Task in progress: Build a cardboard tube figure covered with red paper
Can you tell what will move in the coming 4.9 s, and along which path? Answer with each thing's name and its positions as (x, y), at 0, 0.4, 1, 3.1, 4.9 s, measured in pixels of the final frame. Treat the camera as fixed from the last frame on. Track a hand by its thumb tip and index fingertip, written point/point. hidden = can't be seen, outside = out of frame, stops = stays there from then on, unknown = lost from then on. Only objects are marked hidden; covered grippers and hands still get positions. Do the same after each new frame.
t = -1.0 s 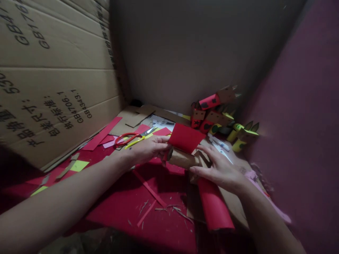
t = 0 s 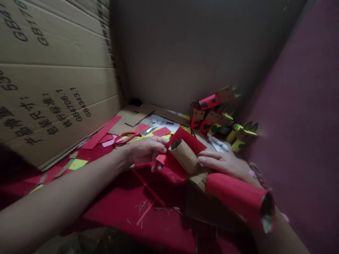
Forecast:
red paper sheet: (186, 143) (192, 144) (194, 142) (189, 145) (186, 149)
cardboard tube figure with box head and red tube: (200, 179) (201, 183) (200, 182) (191, 182) (189, 181)
left hand: (166, 154)/(176, 153) (167, 151)/(174, 155) (172, 170)/(175, 164) (182, 160)/(182, 155) (185, 160)/(179, 163)

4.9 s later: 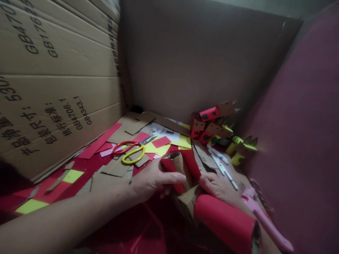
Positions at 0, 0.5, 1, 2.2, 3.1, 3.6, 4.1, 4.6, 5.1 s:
red paper sheet: (188, 165) (189, 165) (188, 167) (185, 163) (175, 172) (176, 174) (177, 172) (184, 180) (186, 182)
cardboard tube figure with box head and red tube: (191, 202) (190, 201) (189, 200) (190, 194) (190, 199) (192, 206) (193, 205) (199, 211) (200, 214)
left hand: (186, 178)/(180, 180) (186, 181)/(177, 185) (187, 182)/(178, 181) (186, 179)/(177, 176) (187, 178)/(180, 178) (190, 182)/(186, 182) (192, 181)/(189, 172) (195, 197)/(190, 174) (196, 203)/(192, 173)

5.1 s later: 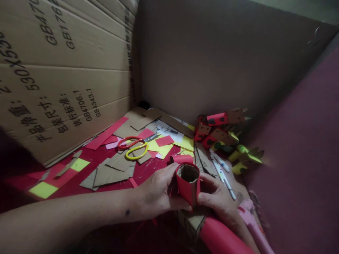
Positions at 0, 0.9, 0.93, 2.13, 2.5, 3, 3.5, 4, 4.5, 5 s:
red paper sheet: (185, 188) (186, 186) (186, 185) (192, 171) (192, 173) (192, 173) (231, 172) (250, 180) (219, 168) (197, 183)
cardboard tube figure with box head and red tube: (196, 222) (195, 219) (195, 219) (200, 210) (203, 215) (202, 214) (236, 219) (243, 230) (222, 212) (200, 222)
left hand: (193, 211)/(193, 180) (189, 207)/(192, 162) (189, 207)/(192, 162) (200, 192)/(193, 165) (200, 194)/(188, 170) (201, 194)/(189, 170) (193, 158)/(188, 152) (185, 171)/(183, 166) (184, 173)/(183, 169) (190, 168)/(191, 161)

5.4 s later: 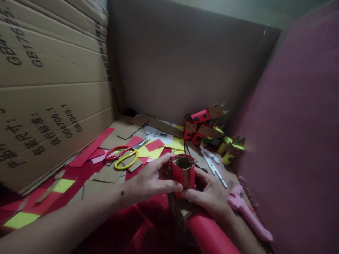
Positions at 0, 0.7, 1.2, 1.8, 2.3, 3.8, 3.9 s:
red paper sheet: (181, 176) (179, 177) (179, 178) (178, 177) (181, 175) (176, 192) (176, 189)
cardboard tube figure with box head and red tube: (185, 211) (184, 210) (182, 209) (182, 209) (185, 209) (194, 226) (194, 226)
left hand: (184, 188)/(188, 163) (184, 188)/(185, 166) (185, 191)/(184, 166) (184, 188)/(183, 170) (181, 176)/(182, 156) (180, 197)/(177, 198) (179, 196)/(174, 199)
right hand: (180, 195)/(178, 168) (177, 191)/(177, 166) (177, 190)/(178, 165) (177, 190)/(176, 167) (181, 187)/(176, 168) (182, 201)/(171, 187) (185, 199)/(177, 185)

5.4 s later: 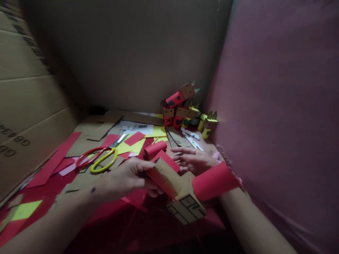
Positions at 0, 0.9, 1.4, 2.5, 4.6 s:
red paper sheet: (164, 171) (152, 156) (152, 156) (152, 157) (154, 158)
cardboard tube figure with box head and red tube: (187, 194) (177, 148) (178, 151) stops
pink glue gun: (218, 157) (204, 176) (193, 190) hidden (197, 188)
left hand: (160, 188)/(167, 185) (155, 171)/(160, 166) (155, 174)/(162, 169) (154, 175)/(162, 172) (151, 175)/(162, 172)

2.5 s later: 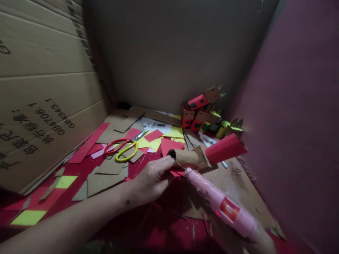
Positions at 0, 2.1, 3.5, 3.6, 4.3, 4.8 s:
pink glue gun: hidden (225, 198) (228, 199) (228, 200) (228, 198) (246, 220)
left hand: (174, 174)/(182, 172) (171, 174)/(182, 172) (173, 173)/(178, 176) (173, 173)/(177, 177) (174, 172)/(179, 175) (174, 171)/(179, 174)

